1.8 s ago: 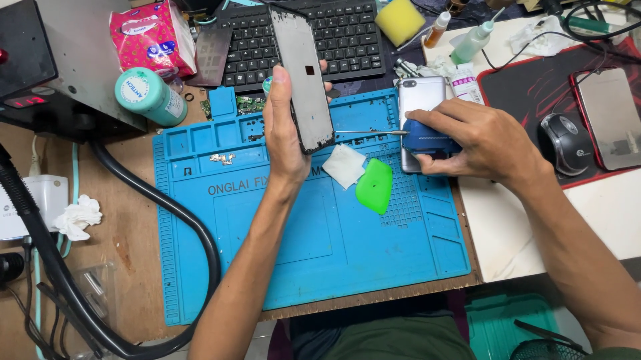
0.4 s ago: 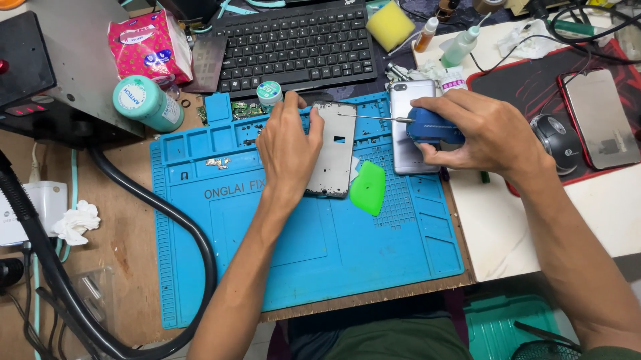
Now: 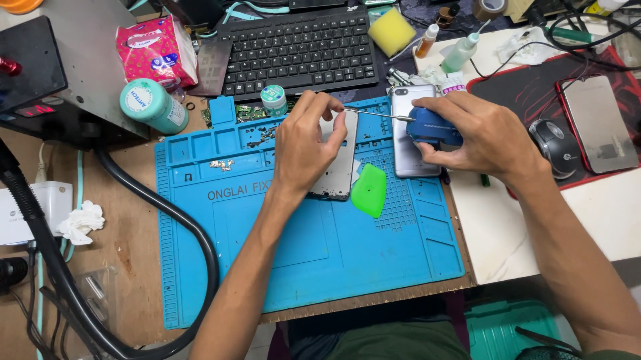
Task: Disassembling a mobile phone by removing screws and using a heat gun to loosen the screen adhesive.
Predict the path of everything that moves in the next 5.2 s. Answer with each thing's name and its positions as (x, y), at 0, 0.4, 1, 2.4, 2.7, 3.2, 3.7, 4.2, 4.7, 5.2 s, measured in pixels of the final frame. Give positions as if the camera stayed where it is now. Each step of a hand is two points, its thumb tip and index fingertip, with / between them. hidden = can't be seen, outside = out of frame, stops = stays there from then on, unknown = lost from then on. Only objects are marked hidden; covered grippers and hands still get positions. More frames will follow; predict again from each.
blue rotary glue remover tool: (436, 127) (434, 129) (423, 131) (437, 132) (440, 131) (434, 138) (480, 97) (439, 113) (429, 121) (422, 119)
left hand: (340, 115)/(340, 117) (336, 113)/(341, 114) (328, 115)/(332, 112) (332, 127)/(327, 128) (334, 128)/(331, 126) (347, 140)/(331, 140) (315, 103)/(315, 105) (289, 125)/(272, 139) (282, 112)/(282, 118) (280, 79)/(260, 116)
right hand: (421, 143)/(420, 104) (420, 144)/(418, 105) (408, 145)/(409, 108) (427, 144)/(421, 112) (430, 143)/(425, 109) (423, 153)/(416, 117) (458, 116)/(469, 70) (420, 134)/(431, 88) (410, 135)/(428, 93) (392, 126)/(415, 82)

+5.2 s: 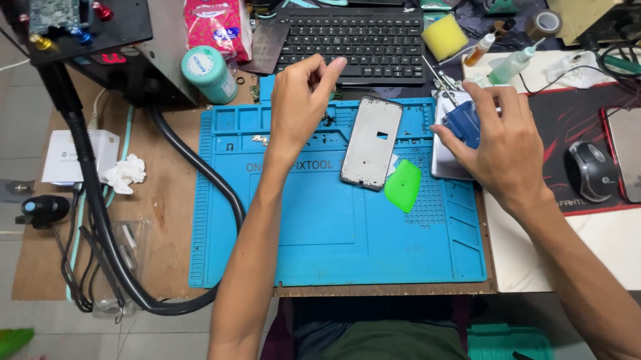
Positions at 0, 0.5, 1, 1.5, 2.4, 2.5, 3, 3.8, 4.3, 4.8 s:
phone frame with grey metal plate: (372, 142) (372, 142) (372, 142) (365, 141) (340, 145) (348, 145) (370, 140) (393, 130) stops
blue rotary glue remover tool: (465, 124) (482, 142) stops
black heat gun with hose: (58, 85) (58, 85) (58, 85) (39, 56) (74, 53) (107, 47) (329, 31) (394, 25) (405, 55) (399, 81)
left hand: (342, 62)/(316, 95) (135, 69)/(162, 92) (60, 112)/(104, 103) (48, 107)/(81, 95) (64, 95)/(68, 52) (87, 80)/(93, 34) (202, 59)/(218, 20) outside (400, 4)/(378, 36) (405, 42)/(388, 84)
right hand: (436, 125)/(468, 84) (315, 161)/(313, 136) (285, 194)/(279, 175) (344, 195)/(330, 171) (355, 195)/(347, 179) (365, 188)/(358, 173) (388, 177)/(396, 115) (397, 171)/(418, 153) (387, 169)/(396, 167) (387, 170)/(395, 166)

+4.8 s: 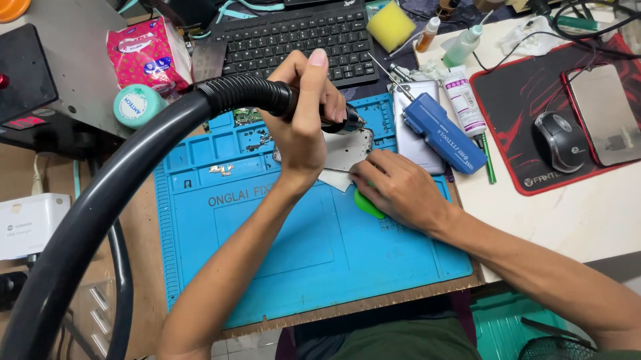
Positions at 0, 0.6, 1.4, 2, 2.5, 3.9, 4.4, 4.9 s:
black heat gun with hose: (316, 110) (313, 107) (312, 106) (310, 108) (306, 105) (286, 97) (283, 94) (283, 90)
left hand: (322, 58)/(318, 103) (328, 58)/(321, 105) (330, 58)/(321, 106) (328, 59)/(316, 105) (318, 56)/(313, 102) (302, 45)/(295, 94) (298, 42)/(287, 93) (310, 40)/(289, 93)
right hand: (353, 176)/(360, 172) (348, 181)/(359, 175) (340, 219)/(344, 210) stops

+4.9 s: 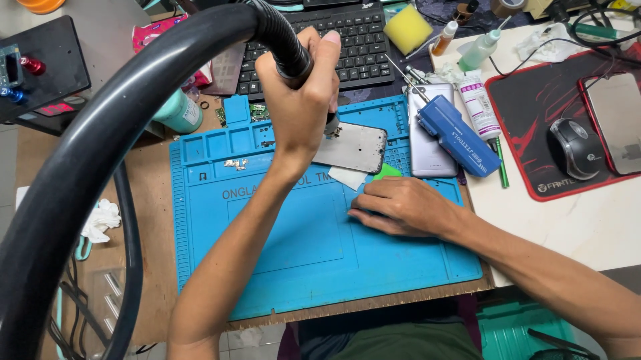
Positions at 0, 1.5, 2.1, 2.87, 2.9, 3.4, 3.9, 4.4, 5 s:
black heat gun with hose: (306, 85) (336, 94) (329, 95) (310, 80) (307, 81) (318, 87) (319, 93) (320, 93) (326, 99)
left hand: (335, 38)/(312, 88) (379, 58)/(350, 109) (370, 62)/(348, 114) (354, 48)/(324, 102) (353, 47)/(322, 101) (360, 58)/(330, 106) (357, 57)/(333, 105) (356, 57)/(337, 107) (359, 60)/(340, 108)

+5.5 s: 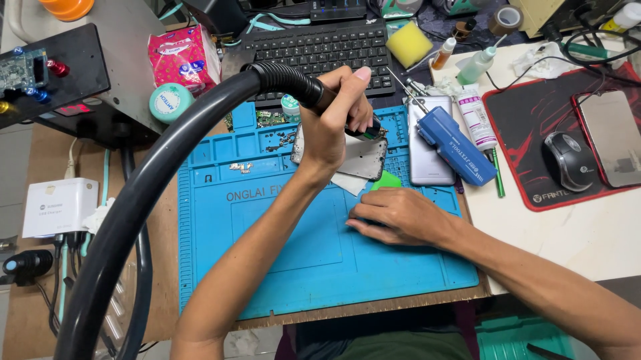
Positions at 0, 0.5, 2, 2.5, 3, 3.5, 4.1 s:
black heat gun with hose: (338, 107) (336, 105) (323, 100) (313, 95) (314, 96) (321, 100) (329, 104)
left hand: (366, 74)/(351, 116) (366, 70)/(355, 116) (356, 65)/(338, 111) (346, 60)/(329, 106) (351, 62)/(333, 107) (356, 66)/(342, 111) (362, 71)/(345, 113)

